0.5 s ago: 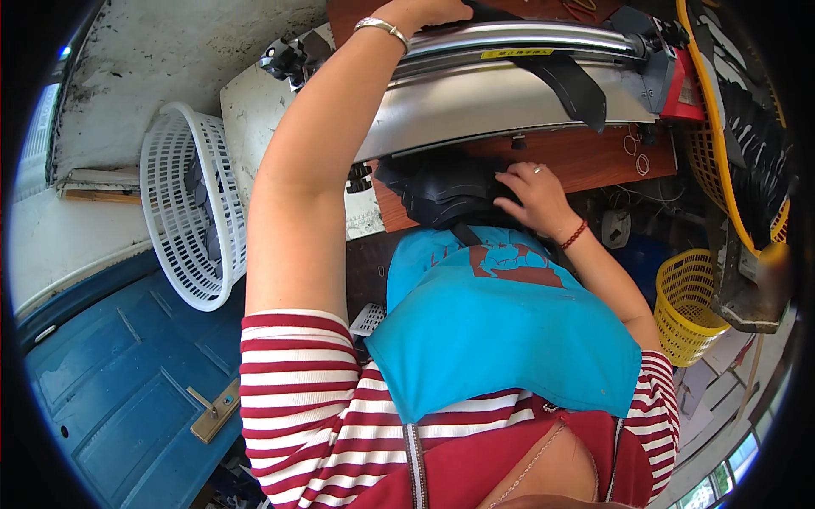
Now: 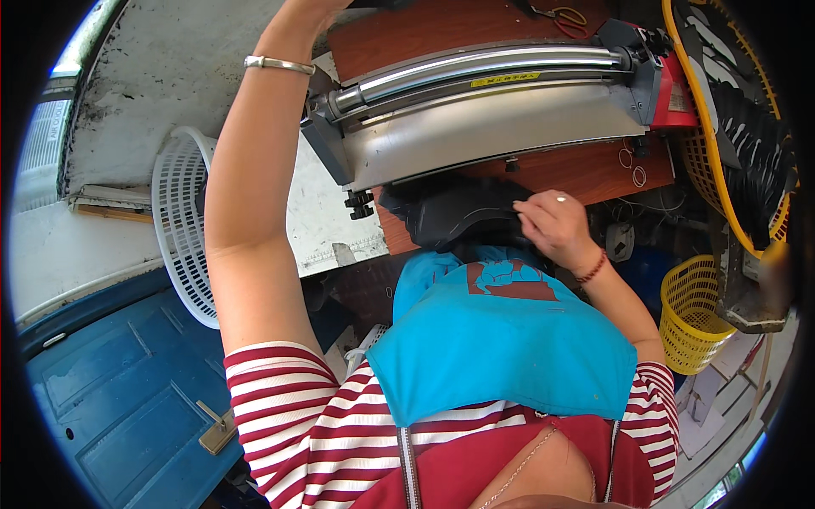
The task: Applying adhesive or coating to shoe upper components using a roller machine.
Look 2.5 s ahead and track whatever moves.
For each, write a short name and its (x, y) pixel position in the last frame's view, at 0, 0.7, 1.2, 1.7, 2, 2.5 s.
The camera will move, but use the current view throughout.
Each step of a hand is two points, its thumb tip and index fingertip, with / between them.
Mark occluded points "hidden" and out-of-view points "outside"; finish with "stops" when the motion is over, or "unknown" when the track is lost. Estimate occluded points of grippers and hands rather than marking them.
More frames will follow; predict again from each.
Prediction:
curved black shoe upper piece: (469, 202) (560, 91) hidden hidden hidden hidden
curved black shoe upper piece: hidden (468, 208) (523, 111) (571, 91) (518, 18) hidden
curved black shoe upper piece: hidden hidden hidden (457, 213) (460, 213) (507, 98)
left hand: outside (450, 18)/(450, 10) (440, 4)/(453, 1) (473, 18)/(461, 16) outside (457, 45)/(447, 56)
right hand: (526, 215)/(521, 204) (503, 190)/(506, 179) (583, 172)/(574, 146) (488, 231)/(482, 209) (489, 230)/(485, 219) (527, 135)/(526, 124)

